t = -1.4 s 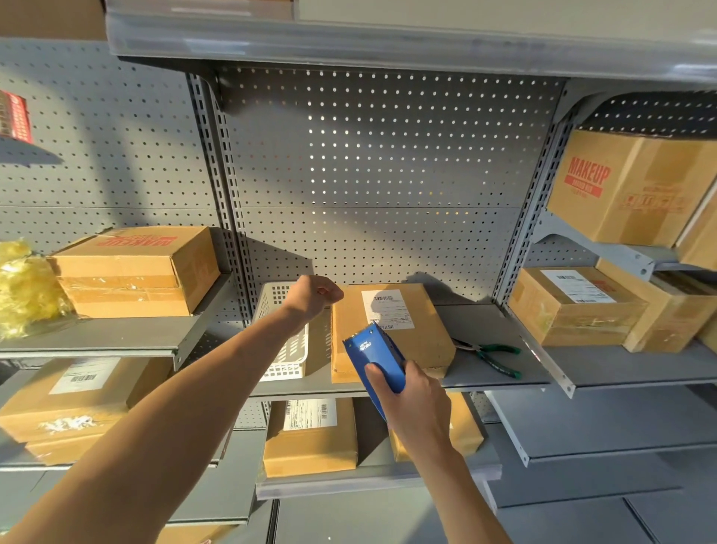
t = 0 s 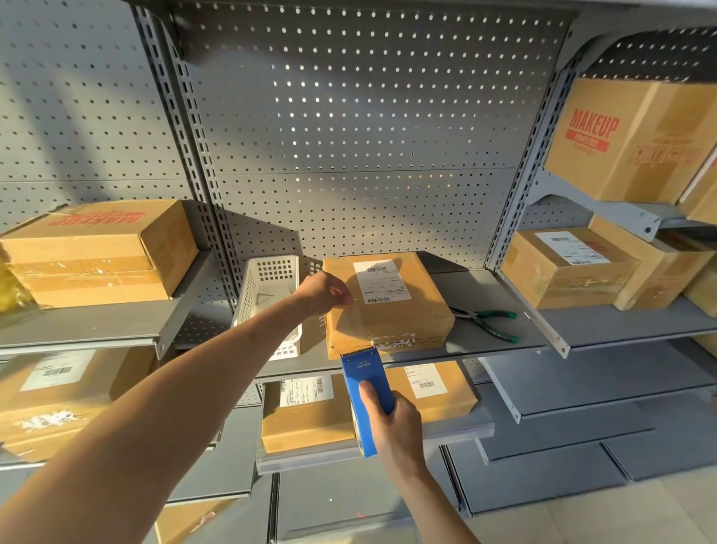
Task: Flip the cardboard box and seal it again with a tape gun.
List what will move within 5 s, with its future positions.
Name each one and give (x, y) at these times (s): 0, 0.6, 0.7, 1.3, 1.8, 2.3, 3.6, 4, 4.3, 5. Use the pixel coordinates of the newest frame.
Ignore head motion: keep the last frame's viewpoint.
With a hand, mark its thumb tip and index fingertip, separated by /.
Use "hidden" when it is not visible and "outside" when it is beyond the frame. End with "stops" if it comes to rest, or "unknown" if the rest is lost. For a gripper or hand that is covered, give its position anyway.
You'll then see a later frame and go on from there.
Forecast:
right hand: (363, 383)/(370, 411) (364, 382)/(368, 403) (364, 383)/(368, 403) (366, 384)/(368, 402) (363, 381)/(366, 409) (359, 372)/(363, 407) (353, 354)/(367, 394) (354, 349)/(372, 378) (350, 350)/(372, 383) (358, 363)/(383, 392)

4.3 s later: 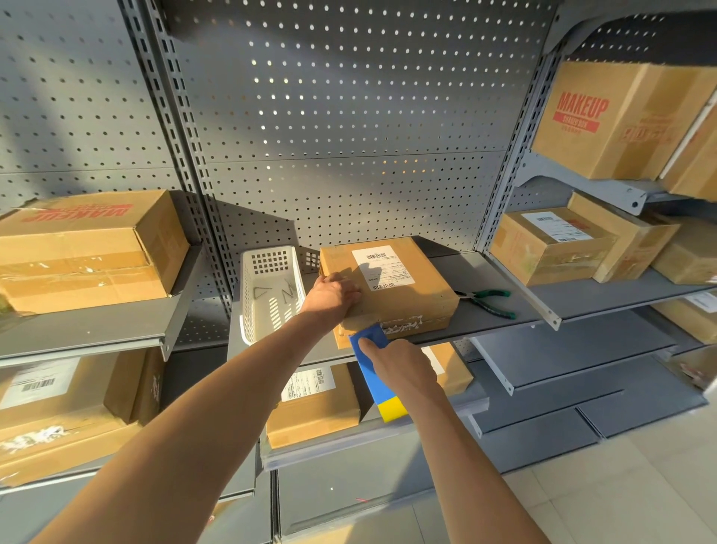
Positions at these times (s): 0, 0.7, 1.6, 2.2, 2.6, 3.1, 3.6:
blue tape gun: (379, 371) (385, 377) (426, 302) (448, 245) (456, 235) (457, 248) (459, 257)
left hand: (356, 290)/(356, 289) (357, 291)/(350, 285) (354, 281)/(353, 286) (359, 265)/(354, 270) (360, 261)/(353, 267) (364, 271)/(353, 265) (364, 274)/(353, 270)
right hand: (364, 336)/(386, 367) (374, 348)/(399, 375) (418, 279)/(441, 311) (441, 237)/(465, 252) (448, 233)/(474, 242) (455, 254)/(474, 253) (458, 266)/(467, 255)

